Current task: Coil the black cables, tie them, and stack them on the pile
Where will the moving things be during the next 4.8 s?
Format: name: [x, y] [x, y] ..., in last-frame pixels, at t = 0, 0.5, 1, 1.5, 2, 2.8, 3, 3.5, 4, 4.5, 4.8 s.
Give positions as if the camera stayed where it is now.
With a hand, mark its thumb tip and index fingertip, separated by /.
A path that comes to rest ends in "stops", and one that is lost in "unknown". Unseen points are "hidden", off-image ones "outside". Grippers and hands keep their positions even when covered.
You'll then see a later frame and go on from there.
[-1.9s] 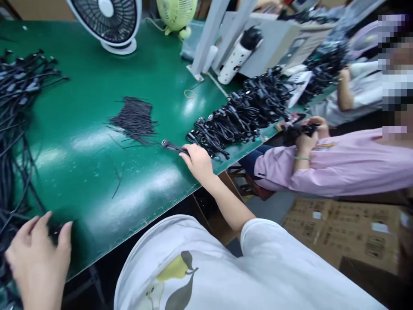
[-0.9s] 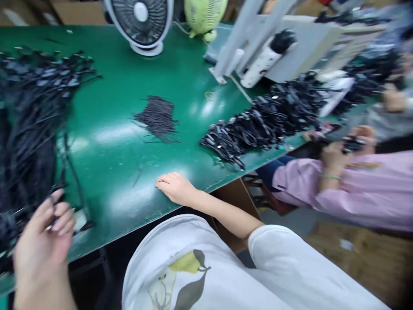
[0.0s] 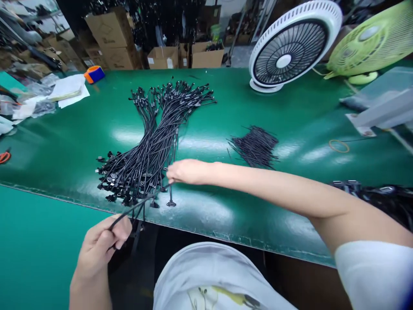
black cable: [161, 189] [220, 104] [191, 195] [198, 193] [190, 183] [185, 185] [204, 189] [221, 200] [232, 220] [233, 231] [238, 230]
left hand: [115, 232]/[126, 239] [106, 243]/[117, 248] [176, 215]/[182, 208] [169, 197]/[177, 205] [170, 190]/[178, 189] [160, 187]/[166, 186] [197, 198]/[199, 199] [217, 206]/[214, 220] [228, 225]/[225, 227] [235, 232]/[232, 242] [238, 229]/[239, 237]
right hand: [172, 171]/[175, 173] outside/[244, 34] [232, 227]/[236, 234] [258, 188]/[253, 187] [280, 197]/[268, 185] [278, 202]/[260, 195] [246, 234]/[243, 233] [233, 190]/[227, 201] [245, 192]/[230, 200] [247, 187]/[230, 202] [258, 181]/[242, 200]

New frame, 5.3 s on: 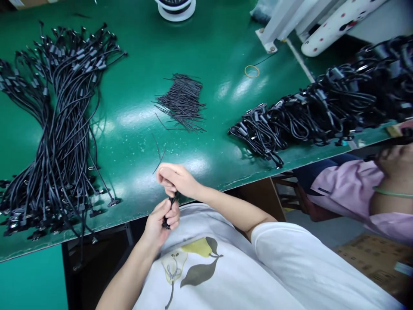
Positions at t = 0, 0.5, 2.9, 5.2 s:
black cable: [170, 207] [143, 188] [141, 183] hidden
left hand: [169, 200]/[171, 210] [141, 191]/[149, 195] [154, 197]/[151, 191] [53, 215]/[70, 209]
right hand: [162, 166]/[162, 179] [166, 159]/[168, 158] unknown

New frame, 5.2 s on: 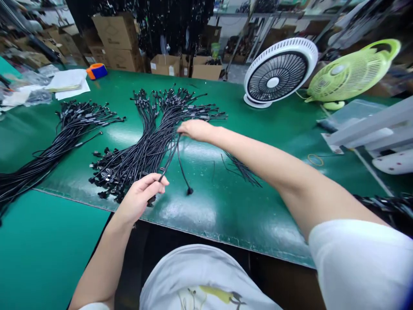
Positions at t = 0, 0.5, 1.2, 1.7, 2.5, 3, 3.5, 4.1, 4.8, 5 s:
black cable: hidden [183, 144] [186, 160] [183, 159] stops
black cable: hidden hidden hidden hidden [137, 140] [126, 111] [136, 123] [193, 183] [187, 172] [173, 166]
left hand: [163, 186]/[167, 188] [167, 180]/[166, 169] [166, 203]/[169, 204] [135, 161]/[130, 154] [130, 158]/[132, 152] [67, 147]/[77, 155] [62, 172]/[65, 182] [172, 189]/[177, 196] [157, 168]/[165, 174] [133, 166]/[142, 164]

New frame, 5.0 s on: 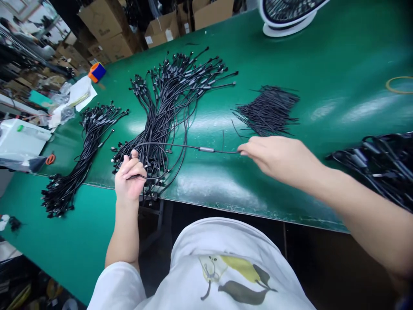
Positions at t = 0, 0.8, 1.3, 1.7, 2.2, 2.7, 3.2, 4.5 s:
black cable: [161, 146] [196, 166] [207, 185] [216, 195] [223, 190] [231, 195] [220, 183] [210, 191]
left hand: [128, 155]/[134, 152] [184, 165]/[188, 170] [218, 207]/[211, 185] [223, 207]/[221, 211] [224, 190]/[223, 205] [229, 195]/[231, 207] [224, 184]/[223, 194] [217, 190]/[215, 170]
right hand: [244, 154]/[239, 157] [205, 153]/[204, 160] [211, 168]/[203, 167] [217, 156]/[206, 170] [230, 151]/[218, 168] [241, 151]/[233, 170] [250, 139]/[249, 147] [217, 192]/[211, 192]

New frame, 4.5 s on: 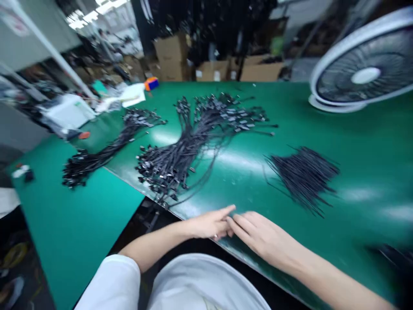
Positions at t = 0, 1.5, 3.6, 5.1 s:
black cable: [227, 224] [241, 203] outside hidden
left hand: [235, 225]/[235, 204] [236, 226]/[240, 221] [157, 168]/[155, 166] [139, 173]/[149, 174]
right hand: [238, 228]/[229, 225] [251, 203]/[248, 212] [402, 253]/outside [233, 186]/[233, 191]

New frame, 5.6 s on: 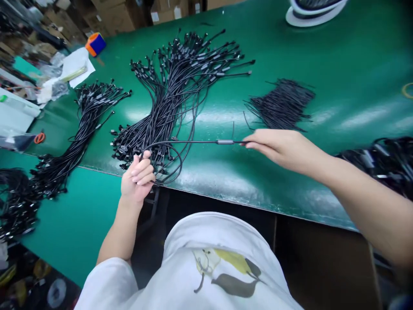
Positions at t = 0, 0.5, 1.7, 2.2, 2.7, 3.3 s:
black cable: [171, 148] [191, 145] [213, 174] [227, 192] [235, 193] [250, 204]
left hand: [141, 156]/[147, 155] [180, 153]/[188, 157] [202, 167]/[205, 188] [221, 185]/[220, 202] [233, 192]/[233, 209] [245, 208]/[238, 218]
right hand: [246, 146]/[240, 146] [232, 184]/[237, 188] [226, 153]/[213, 161] [229, 158]/[218, 163] [239, 161]/[230, 171] [261, 157]/[246, 183]

